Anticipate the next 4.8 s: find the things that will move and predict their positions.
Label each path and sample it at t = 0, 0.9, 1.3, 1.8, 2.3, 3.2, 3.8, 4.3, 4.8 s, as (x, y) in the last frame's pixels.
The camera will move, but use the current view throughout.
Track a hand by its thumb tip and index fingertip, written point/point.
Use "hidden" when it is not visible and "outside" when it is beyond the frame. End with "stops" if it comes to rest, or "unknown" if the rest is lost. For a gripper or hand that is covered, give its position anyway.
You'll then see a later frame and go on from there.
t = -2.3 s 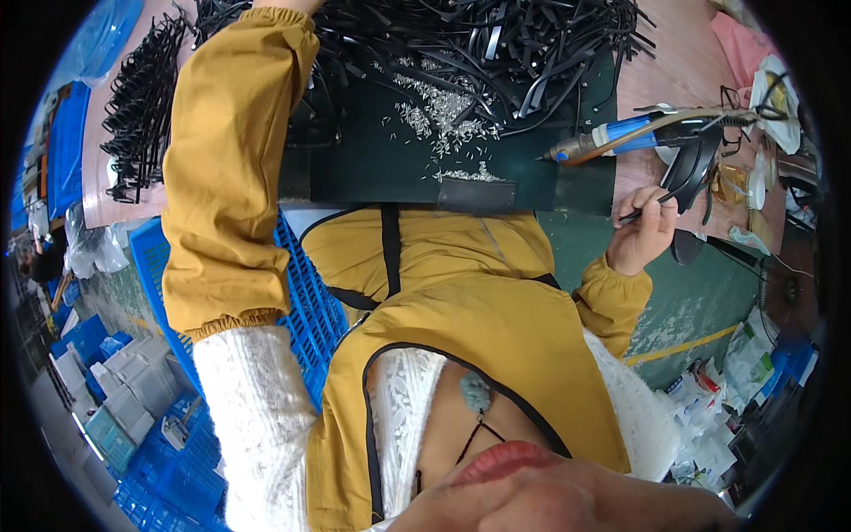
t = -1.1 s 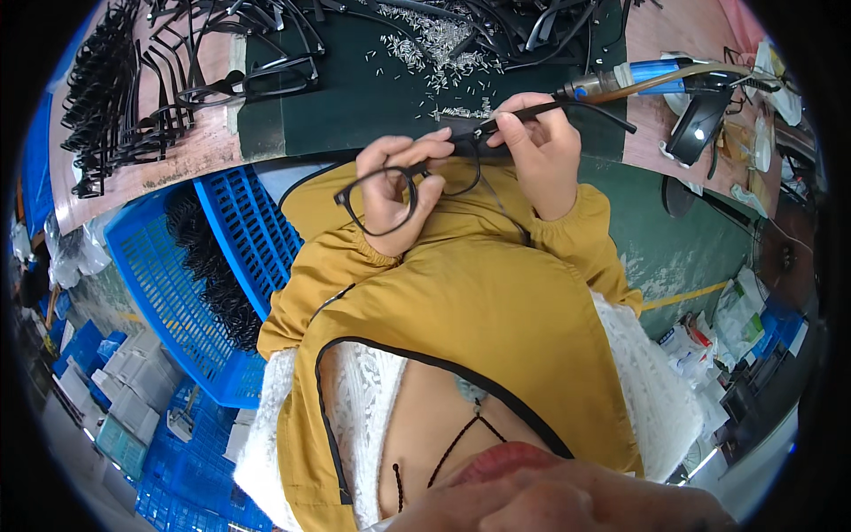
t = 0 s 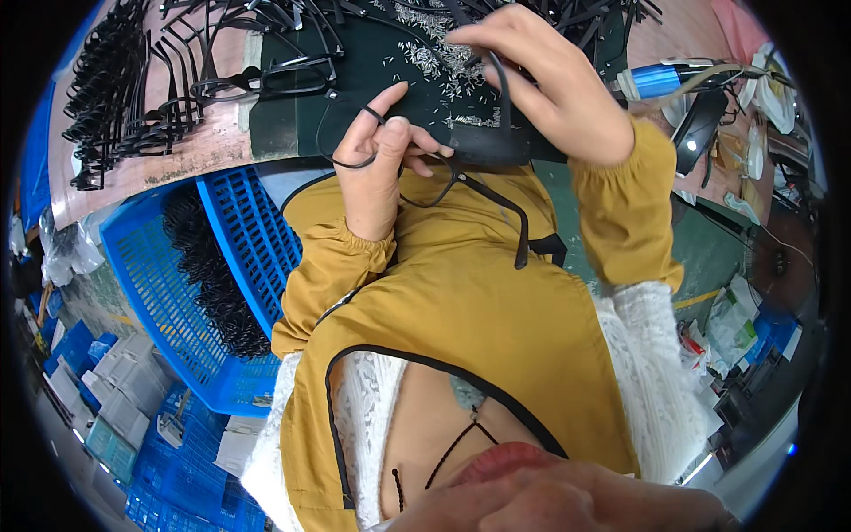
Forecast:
blue and black electric screwdriver: (658, 81) (658, 81) (658, 81) (635, 80) (621, 114) (612, 63) (601, 92) (574, 82) (639, 71)
black eyeglass frame: (392, 157) (466, 207) (465, 203) (438, 157) (481, 219) (464, 146) (460, 200) (447, 197) (206, 145)
black temple arm: (503, 203) (454, 299) (423, 300) (392, 305) (363, 241) (329, 31) (549, 195) (547, 197) hidden
black temple arm: (503, 85) (539, 106) (474, 72) (366, 52) (436, 102) (513, 286) (496, 311) (491, 307) hidden
left hand: (392, 112)/(404, 89) (476, 170)/(504, 176) (469, 158)/(499, 164) (422, 114)/(445, 95) (495, 166)/(506, 175) (460, 140)/(483, 97) (469, 190)/(485, 174) (465, 185)/(474, 171) (225, 137)/(156, 132)
right hand: (506, 64)/(461, 56) (492, 119)/(490, 111) (518, 130)/(510, 119) (670, 55)/(642, 26) (662, 112)/(620, 68) (648, 27)/(612, 20) (643, 79)/(591, 39) (612, 52)/(564, 36) (665, 63)/(637, 44)

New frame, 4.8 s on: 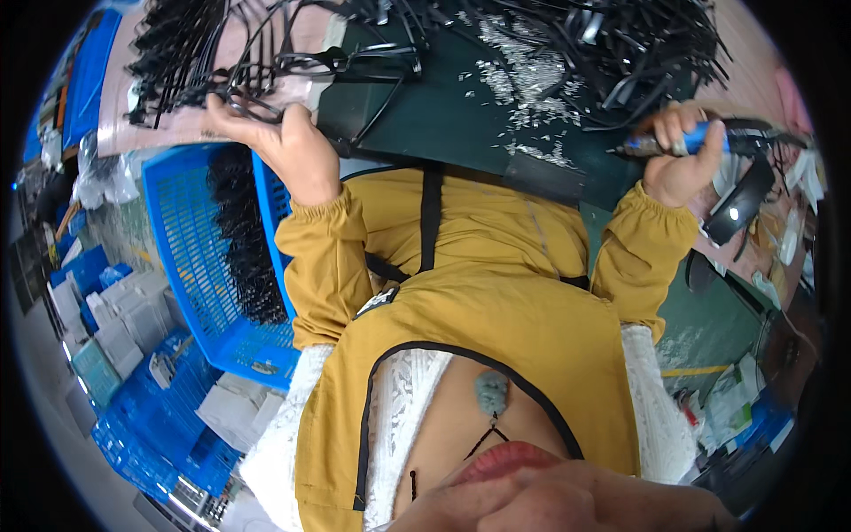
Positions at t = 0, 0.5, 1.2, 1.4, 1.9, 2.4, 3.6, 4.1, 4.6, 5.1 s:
black eyeglass frame: (273, 117) (344, 124) hidden hidden hidden hidden (320, 72) stops
black eyeglass frame: hidden hidden hidden hidden hidden hidden (526, 136) (472, 211) (422, 160) (431, 170)
black temple arm: hidden hidden hidden hidden (677, 118) (666, 155) (587, 188) (590, 153) (534, 205) (518, 230)
left hand: (291, 112)/(223, 92) (310, 110)/(301, 96) (326, 64)/(310, 39) (363, 32)/(366, 41) outside outside (543, 128)/(548, 108) (508, 223)/(482, 185) (438, 153)/(438, 119) (397, 113)/(464, 124)
right hand: (723, 134)/(701, 110) (719, 142)/(712, 121) (708, 141)/(709, 137) (705, 110)/(705, 102) (691, 97)/(685, 93) (668, 167)/(669, 158) (569, 174)/(572, 165) (547, 154)/(552, 143) (534, 123)/(518, 98) (528, 86)/(528, 72)

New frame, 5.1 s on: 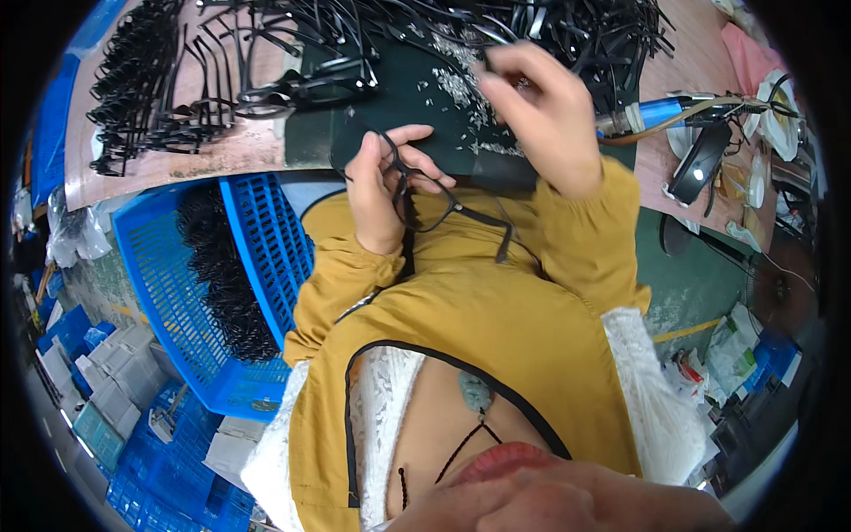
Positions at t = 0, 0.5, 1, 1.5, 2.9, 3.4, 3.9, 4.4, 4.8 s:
blue and black electric screwdriver: (660, 113) (660, 113) (660, 113) (635, 102) (621, 125) (604, 96) (612, 108) (605, 120) (577, 112)
black eyeglass frame: (403, 180) (483, 224) (485, 227) (455, 183) (487, 242) (462, 199) (464, 230) (462, 227) (458, 235)
black temple arm: (495, 223) (479, 273) (473, 240) (409, 291) (400, 292) (569, 207) (555, 216) (552, 215) (547, 220)
black temple arm: (484, 61) (563, 134) (519, 121) (406, 82) (452, 123) (506, 288) (505, 324) (502, 322) (500, 333)
left hand: (364, 129)/(428, 131) (499, 192)/(524, 200) (494, 189)/(524, 198) (450, 140)/(483, 140) (501, 196)/(523, 202) (495, 187)/(496, 165) (490, 215)/(494, 193) (487, 213)/(495, 197) (484, 212)/(491, 201)
right hand: (486, 85)/(484, 73) (517, 151)/(520, 142) (515, 160)/(516, 148) (674, 77)/(645, 50) (670, 121)/(617, 83) (646, 61)/(612, 49) (655, 84)/(612, 60) (652, 98)/(595, 62) (605, 81)/(572, 78)

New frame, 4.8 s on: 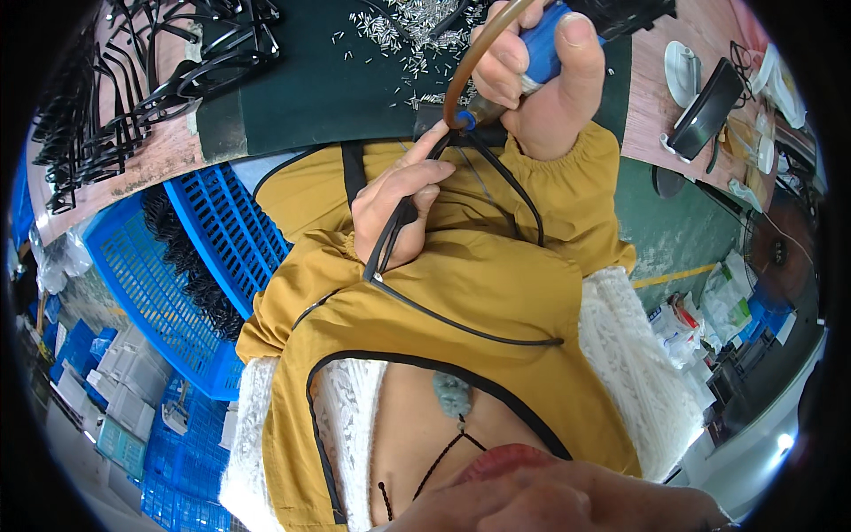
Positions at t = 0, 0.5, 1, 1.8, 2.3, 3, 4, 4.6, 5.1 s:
blue and black electric screwdriver: (545, 47) (666, 61) (665, 45) (675, 60) stops
black eyeglass frame: (404, 213) (148, 245) (170, 153) hidden hidden hidden hidden hidden hidden
black eyeglass frame: hidden hidden hidden hidden hidden hidden outside (399, 180) (409, 191)
black temple arm: (516, 186) (216, 148) hidden hidden hidden hidden hidden hidden hidden
black temple arm: (463, 327) (106, 147) hidden hidden hidden hidden hidden hidden hidden
black temple arm: hidden hidden hidden hidden outside outside (643, 151) (514, 74) (534, 94)
left hand: (436, 180)/(441, 167) (158, 222)/(138, 222) (166, 147)/(182, 134) (225, 26)/(223, 52) unknown
right hand: (586, 4)/(537, 4) (700, 44)/(668, 19) (669, 39)/(649, 11) outside outside (679, 4)/outside (613, 133)/(589, 112) (469, 91)/(470, 77) (477, 107)/(473, 95)

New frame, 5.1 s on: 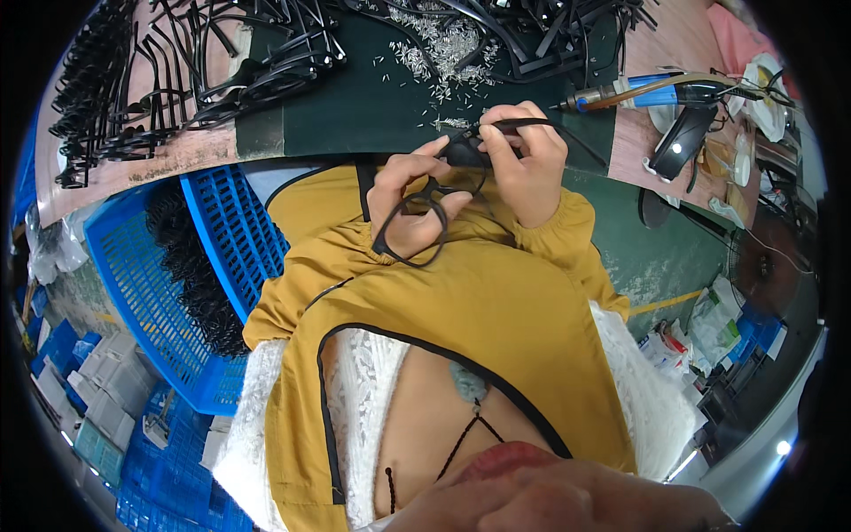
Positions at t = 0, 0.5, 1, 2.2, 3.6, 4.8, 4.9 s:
black eyeglass frame: (428, 199) (364, 155) (430, 194) (472, 160) hidden (373, 150) (394, 160)
black temple arm: (535, 122) (480, 202) (430, 223) (486, 230) hidden (379, 117) (382, 165)
black temple arm: hidden hidden (571, 128) (585, 175) (537, 127) (576, 155) (578, 155)
left hand: (467, 193)/(427, 151) (324, 113)/(378, 100) (429, 138)/(472, 172) (467, 101)/(493, 115) unknown
right hand: (486, 132)/(484, 122) (411, 30)/(381, 1) (524, 134)/(522, 131) (591, 147)/(570, 138) (520, 120)/(513, 117) (532, 147)/(516, 124) (543, 143)/(524, 123)

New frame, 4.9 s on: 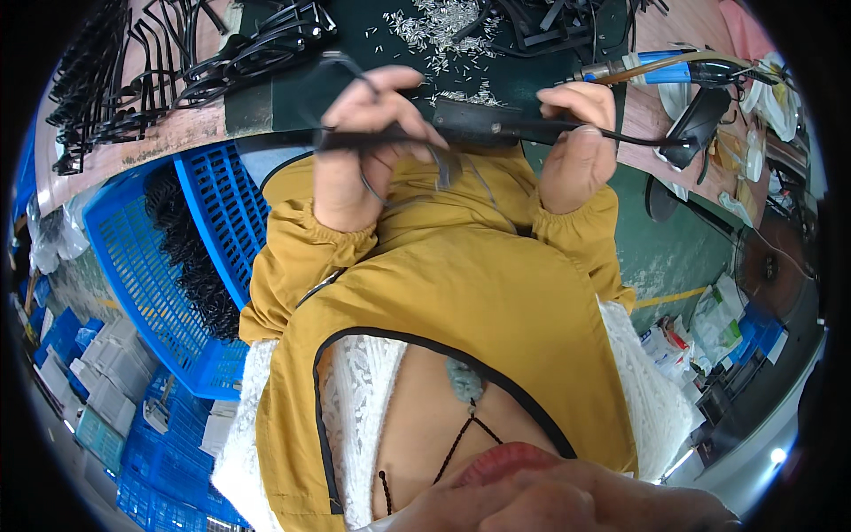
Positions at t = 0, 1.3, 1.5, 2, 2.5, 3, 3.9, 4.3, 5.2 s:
blue and black electric screwdriver: (662, 68) (662, 68) (653, 67) (620, 43) (597, 99) (625, 55) (568, 60) (653, 68) (655, 66)
black eyeglass frame: (386, 133) (461, 152) (448, 155) (459, 198) (457, 201) (424, 187) (433, 194) (217, 209) (198, 119)
black temple arm: (372, 138) (440, 312) (377, 300) (337, 257) (331, 224) (310, 56) (525, 180) hidden hidden
black temple arm: (585, 130) (473, 62) (427, 38) (399, 70) (408, 87) (328, 289) (482, 304) hidden hidden
left hand: (382, 95)/(413, 83) (475, 100)/(469, 67) (454, 97)/(474, 79) (468, 148)/(483, 152) (467, 152)/(484, 159) (413, 123)/(463, 124) (452, 164)/(467, 155) (248, 172)/(239, 163) (232, 112)/(220, 126)
right hand: (547, 116)/(527, 94) (727, 122)/(722, 103) (693, 50)/(672, 22) (659, 15)/outside (635, 110)/(584, 81) (668, 30)/(642, 10) (594, 17)/(565, 20) (686, 58)/(656, 38) (664, 50)/(651, 44)

